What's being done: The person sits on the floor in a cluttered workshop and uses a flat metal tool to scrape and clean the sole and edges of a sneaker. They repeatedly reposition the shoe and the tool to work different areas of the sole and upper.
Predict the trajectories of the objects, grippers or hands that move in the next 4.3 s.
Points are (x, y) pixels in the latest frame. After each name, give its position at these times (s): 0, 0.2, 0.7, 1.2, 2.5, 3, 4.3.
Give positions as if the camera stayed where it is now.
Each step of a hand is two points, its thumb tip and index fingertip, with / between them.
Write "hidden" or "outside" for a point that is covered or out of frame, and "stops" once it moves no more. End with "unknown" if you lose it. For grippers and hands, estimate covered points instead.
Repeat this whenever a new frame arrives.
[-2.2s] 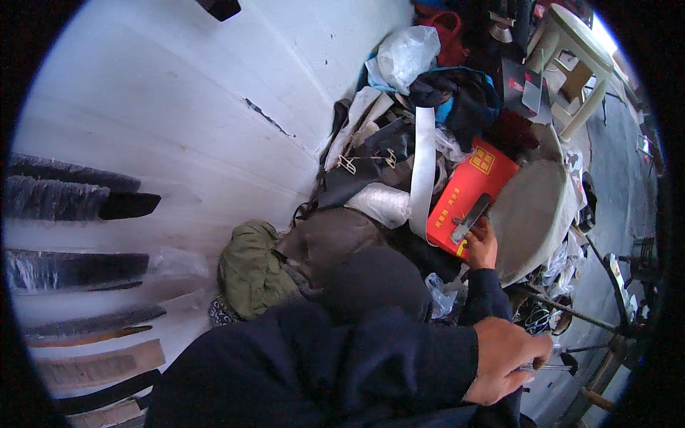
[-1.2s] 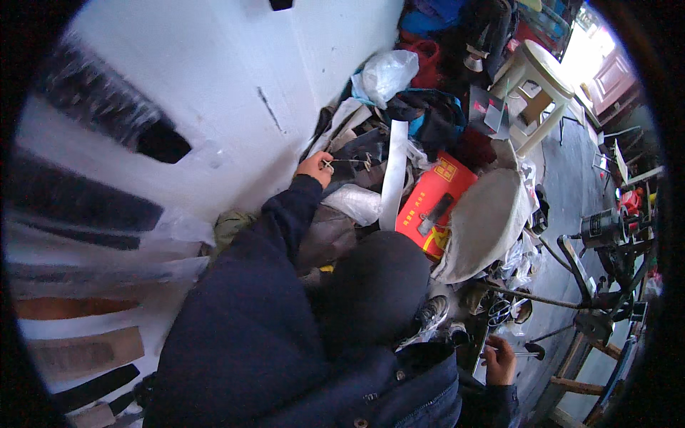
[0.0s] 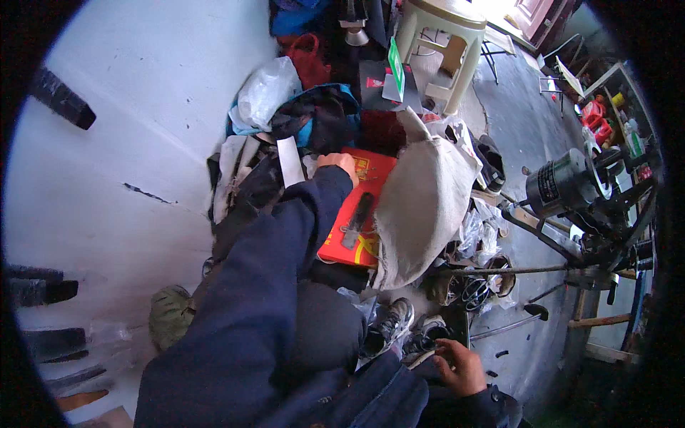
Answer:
small metal scissors: (336, 182) (354, 177) (349, 184) stops
black leather piece: (255, 193) (255, 193) (255, 193) (260, 185) (222, 217) (202, 226) (202, 226)
left hand: (351, 174)/(344, 171) (357, 180)/(353, 175) (338, 199)/(341, 187) (276, 202)/(255, 186) (287, 243)/(271, 222) (245, 206)/(225, 195) (236, 197)/(231, 190)
right hand: (436, 361)/(441, 342) (436, 362)/(440, 343) (435, 360)/(437, 341) (436, 353)/(439, 336) (434, 341)/(436, 330) stops

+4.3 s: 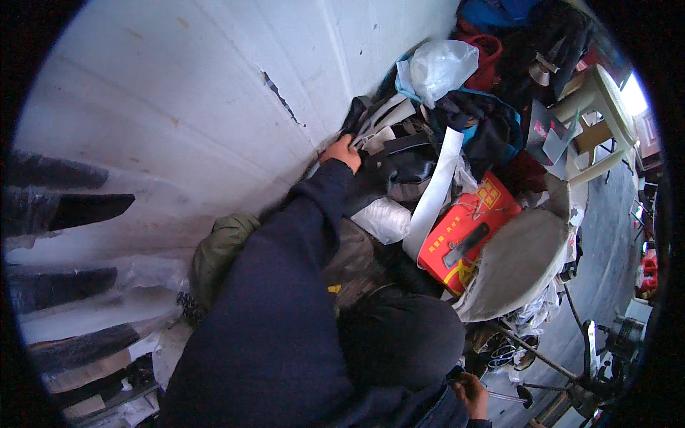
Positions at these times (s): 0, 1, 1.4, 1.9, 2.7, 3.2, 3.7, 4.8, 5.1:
bunch of white and grey material strips: (380, 120) (365, 133) (373, 140) (368, 151) (368, 151) (377, 165) (360, 132) (368, 160) (368, 160)
black leather piece: (372, 180) (372, 180) (372, 180) (372, 180) (372, 180) (372, 180) (372, 180) (350, 200) (356, 200)
left hand: (354, 149)/(350, 137) (367, 166)/(357, 153) (379, 169)/(376, 161) (356, 158)/(350, 136) (332, 163)/(326, 156) (353, 184)/(344, 163) (325, 147)/(321, 138) (383, 243)/(387, 211) (344, 194)/(348, 174)

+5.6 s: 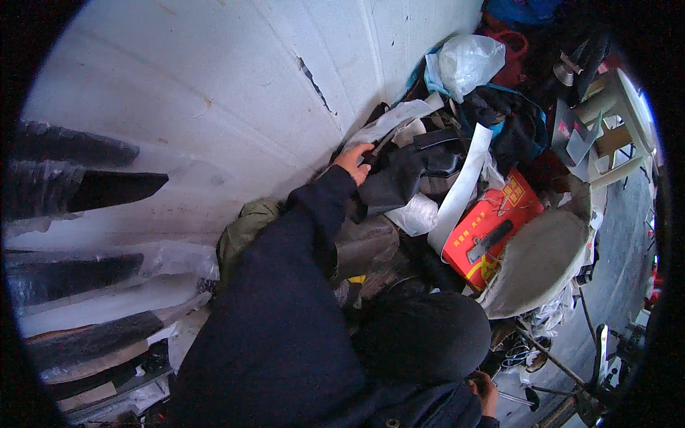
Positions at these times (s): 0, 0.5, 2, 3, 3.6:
bunch of white and grey material strips: (387, 122) (396, 152) (400, 111) (383, 109) (384, 116)
black leather piece: (390, 184) (414, 185) (399, 175) stops
left hand: (367, 166)/(370, 143) (409, 193)/(407, 184) (405, 132)/(404, 120) (387, 128)/(393, 131) (393, 144)/(389, 129)

